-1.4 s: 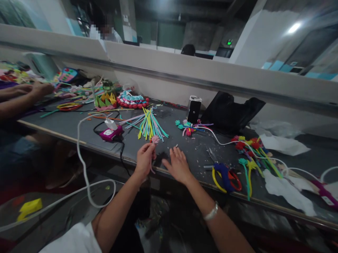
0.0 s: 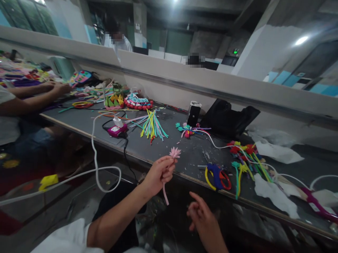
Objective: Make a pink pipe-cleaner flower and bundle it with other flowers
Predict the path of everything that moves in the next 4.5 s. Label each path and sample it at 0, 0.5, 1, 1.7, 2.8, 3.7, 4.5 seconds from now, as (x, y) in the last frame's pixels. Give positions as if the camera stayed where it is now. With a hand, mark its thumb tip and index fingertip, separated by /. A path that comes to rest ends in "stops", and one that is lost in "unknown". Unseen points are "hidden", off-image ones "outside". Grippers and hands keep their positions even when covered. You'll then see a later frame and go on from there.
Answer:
pink pipe-cleaner flower: (174, 155) (201, 174) (216, 190) (187, 152) (176, 167) (224, 181) (211, 188)
left hand: (174, 160)/(176, 163) (201, 180)/(198, 182) (217, 194)/(217, 197) (189, 160)/(187, 160) (176, 172)/(174, 172) (193, 188)/(196, 190) (215, 197)/(214, 200)
right hand: (192, 206)/(191, 194) (216, 216)/(212, 213) (232, 209)/(226, 209) (214, 190)/(216, 175) (187, 208)/(188, 208) (216, 195)/(211, 200) (212, 202)/(202, 206)

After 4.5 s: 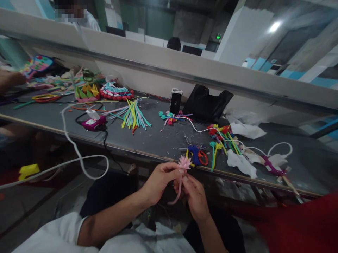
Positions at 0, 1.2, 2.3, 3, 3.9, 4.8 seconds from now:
pink pipe-cleaner flower: (184, 165) (168, 163) (121, 159) (118, 149) (169, 150) (175, 157)
blue hot glue gun: (194, 153) (193, 151) (143, 136) (145, 133) (157, 138) (157, 138)
scissors with yellow and red handles: (199, 157) (199, 157) (199, 157) (199, 157) (191, 152) (192, 177)
left hand: (185, 171)/(186, 175) (167, 172)/(165, 170) (117, 165)/(120, 167) (114, 154)/(118, 156) (166, 157)/(167, 159) (176, 164)/(176, 164)
right hand: (185, 177)/(178, 182) (196, 157)/(198, 156) (148, 147)/(153, 144) (152, 141)/(153, 143) (196, 160)/(195, 153) (181, 183)/(190, 165)

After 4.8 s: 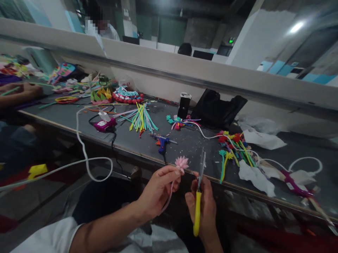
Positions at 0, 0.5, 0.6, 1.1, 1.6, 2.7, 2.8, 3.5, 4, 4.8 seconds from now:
pink pipe-cleaner flower: (181, 165) (183, 168) (183, 168) (184, 170) (185, 169) (188, 172) (189, 173) (189, 174) (190, 177) (187, 170)
scissors with yellow and red handles: (199, 191) (192, 190) (192, 190) (193, 191) (197, 194) (199, 194) (201, 194) (197, 199) (199, 201) (203, 204)
left hand: (181, 173)/(182, 173) (184, 177)/(182, 176) (184, 178)/(183, 177) (185, 178)/(184, 179) (185, 178)/(185, 178) (186, 176)/(188, 181) (187, 176)/(188, 181) (187, 180)/(187, 182) (190, 184)/(189, 187) (186, 178)/(185, 179)
right hand: (186, 194)/(196, 175) (180, 197)/(193, 175) (180, 197)/(193, 175) (183, 193)/(194, 177) (187, 195)/(197, 178) (189, 193)/(197, 178) (191, 194)/(200, 179) (185, 201)/(197, 182) (187, 200)/(199, 183) (192, 203)/(201, 186)

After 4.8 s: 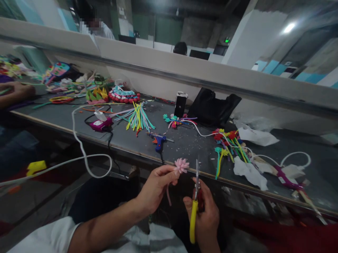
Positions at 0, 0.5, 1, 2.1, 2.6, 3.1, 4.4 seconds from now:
scissors with yellow and red handles: (196, 197) (188, 195) (189, 193) (199, 196) (191, 195) (197, 195) (191, 194)
right hand: (186, 198)/(196, 181) (179, 195)/(191, 180) (180, 193)/(192, 179) (187, 194)/(198, 179) (181, 194)/(192, 180) (186, 194)/(197, 181) (178, 191)/(189, 179)

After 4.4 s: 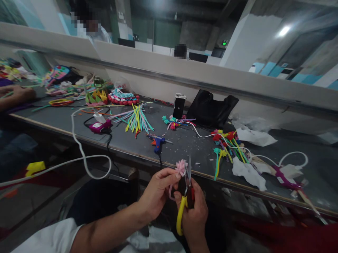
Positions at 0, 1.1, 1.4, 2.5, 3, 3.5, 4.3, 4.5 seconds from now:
pink pipe-cleaner flower: (181, 169) (182, 171) (177, 167) (169, 158) (174, 164) (173, 164) (170, 159) (170, 161)
scissors with yellow and red handles: (187, 193) (196, 188) (198, 169) (187, 156) (187, 156) (187, 156) (195, 157) (196, 157)
left hand: (180, 175)/(178, 177) (181, 177)/(179, 179) (176, 174)/(175, 176) (165, 163)/(168, 170) (170, 169)/(171, 178) (169, 169)/(172, 179) (167, 164)/(169, 170) (168, 164)/(170, 171)
right hand: (177, 193)/(187, 180) (188, 185)/(198, 174) (195, 169)/(202, 162) (190, 161)/(192, 156) (178, 172)/(177, 171) (180, 172)/(178, 170) (198, 164)/(203, 157) (197, 162)/(200, 155)

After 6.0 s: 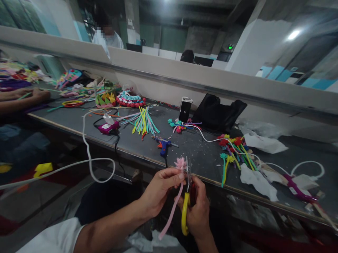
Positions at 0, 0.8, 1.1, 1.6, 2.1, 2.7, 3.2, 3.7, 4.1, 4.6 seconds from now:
right hand: (179, 195)/(190, 178) (179, 194)/(191, 180) (180, 194)/(191, 180) (180, 193)/(192, 180) (184, 194)/(194, 182) (183, 193)/(193, 183) (183, 194)/(193, 182) (183, 193)/(192, 182) (183, 193)/(192, 183) (187, 191)/(193, 182)

